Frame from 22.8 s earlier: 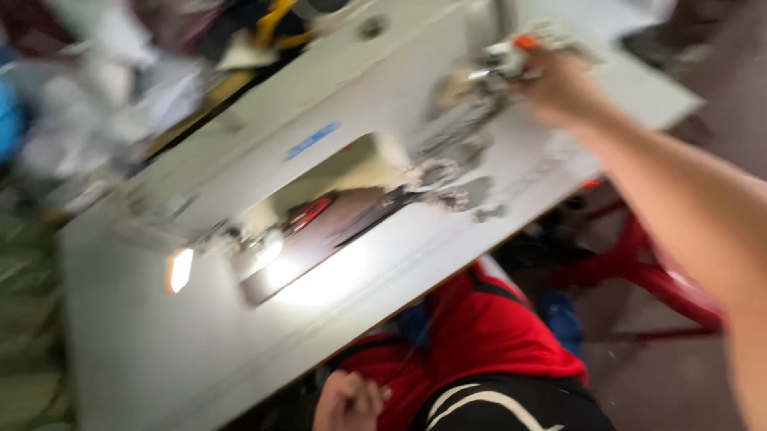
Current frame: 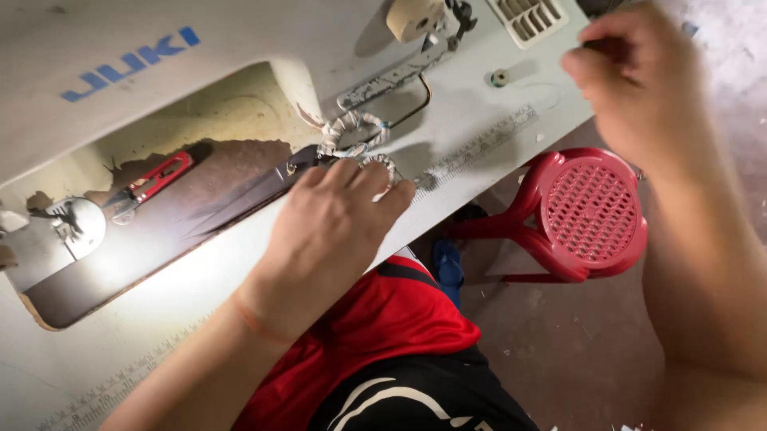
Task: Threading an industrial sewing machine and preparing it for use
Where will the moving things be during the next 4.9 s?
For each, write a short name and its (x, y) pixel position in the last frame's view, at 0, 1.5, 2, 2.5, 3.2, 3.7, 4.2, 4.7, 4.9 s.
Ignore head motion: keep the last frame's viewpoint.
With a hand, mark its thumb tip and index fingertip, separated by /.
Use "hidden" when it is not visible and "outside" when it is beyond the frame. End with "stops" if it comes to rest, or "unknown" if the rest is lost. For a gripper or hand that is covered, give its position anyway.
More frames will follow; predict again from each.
small metal bobbin: (425, 182) (355, 196) (361, 217) (351, 214) (258, 233) (247, 239) (245, 242) (246, 230) (251, 284)
right hand: (580, 63)/(586, 43) (359, 206)/(351, 191) (371, 212)/(361, 204) (365, 206)/(356, 205) (282, 216)/(266, 220) (266, 231)/(251, 228) (254, 234)/(243, 224) (262, 228)/(247, 212) (266, 280)/(248, 277)

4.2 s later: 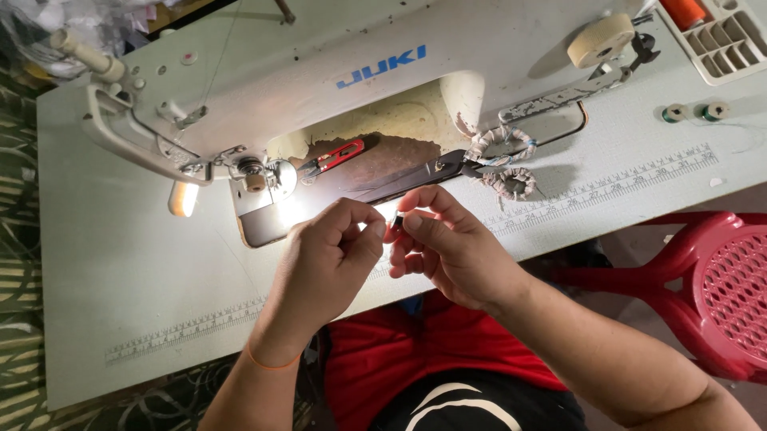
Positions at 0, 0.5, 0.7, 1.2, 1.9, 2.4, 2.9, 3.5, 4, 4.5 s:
small metal bobbin: (398, 221) (404, 211) (399, 254) (402, 247) (400, 239) (343, 229) (289, 217) (318, 208) (226, 230) (232, 231)
red thread snips: (334, 158) (334, 158) (334, 158) (334, 158) (334, 158) (334, 158) (334, 158) (334, 158) (334, 158) (308, 183)
left hand: (375, 228)/(378, 230) (373, 242)/(377, 242) (358, 233)/(365, 236) (384, 228)/(385, 238) (384, 256)/(387, 257) (313, 259)/(315, 258) (245, 253)/(239, 265) (209, 284)/(202, 294) (231, 241)/(219, 232) (238, 242)/(224, 234)
right hand: (408, 217)/(399, 207) (418, 213)/(407, 198) (412, 255)/(397, 249) (415, 256)/(407, 245) (409, 248)/(408, 234) (349, 239)/(348, 218) (295, 223)/(295, 206) (324, 221)/(317, 184) (323, 181)/(321, 168) (286, 195)/(304, 182)

